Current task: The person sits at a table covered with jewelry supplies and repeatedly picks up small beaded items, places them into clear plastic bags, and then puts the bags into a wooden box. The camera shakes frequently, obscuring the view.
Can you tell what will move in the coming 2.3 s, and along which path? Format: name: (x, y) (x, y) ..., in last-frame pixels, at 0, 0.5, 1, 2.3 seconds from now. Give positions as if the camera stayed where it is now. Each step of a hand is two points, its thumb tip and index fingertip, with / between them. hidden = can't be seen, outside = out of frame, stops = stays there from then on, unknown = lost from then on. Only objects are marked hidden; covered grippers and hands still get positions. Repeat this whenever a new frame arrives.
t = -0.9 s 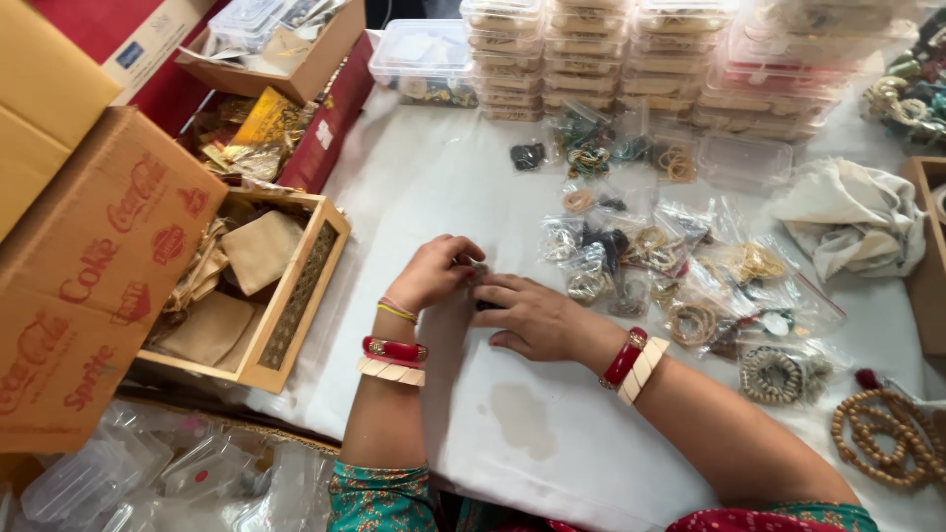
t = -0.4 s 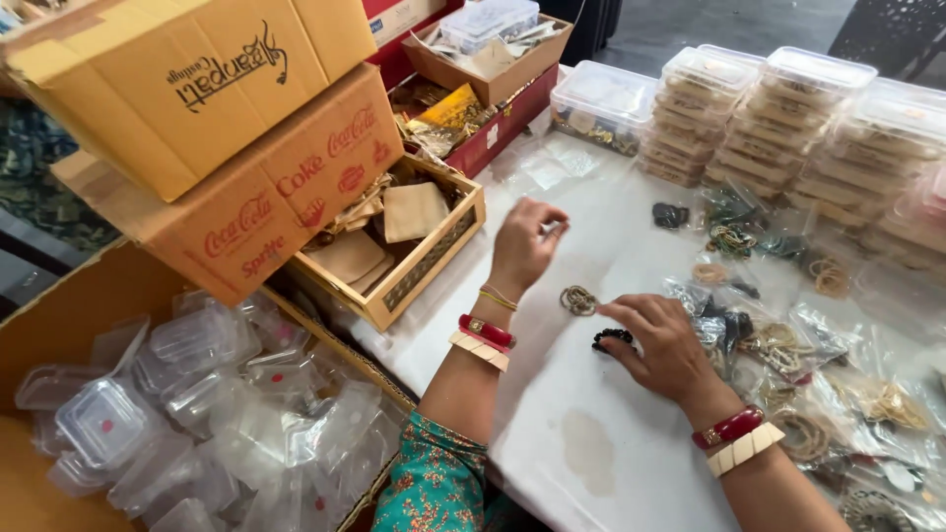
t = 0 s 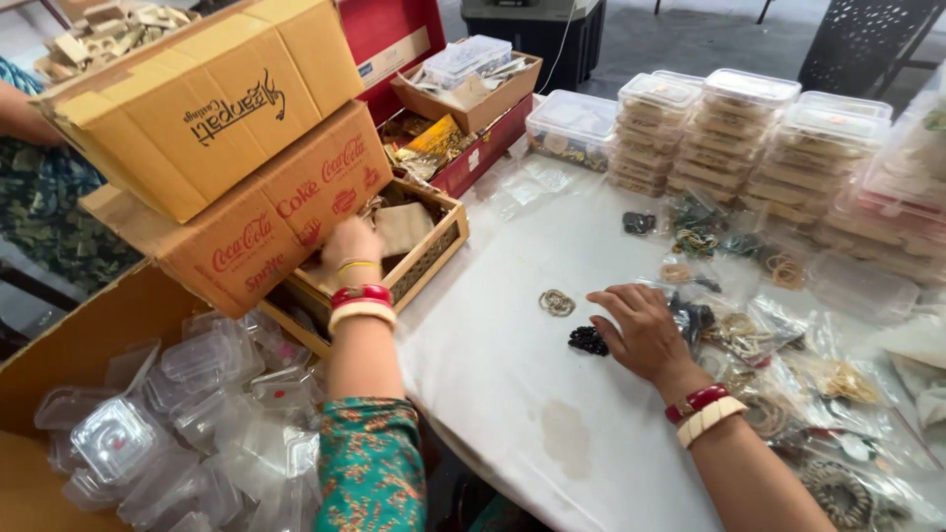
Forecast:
beige cloth pouch: (402, 226) (398, 212) (630, 236) (737, 311)
left hand: (379, 229)/(365, 232) (378, 219)/(370, 221) (596, 216)/(611, 215) (737, 350)/(730, 334)
right hand: (595, 316)/(592, 295) (590, 325)/(588, 313) (627, 351)/(636, 331) (757, 338)/(751, 336)

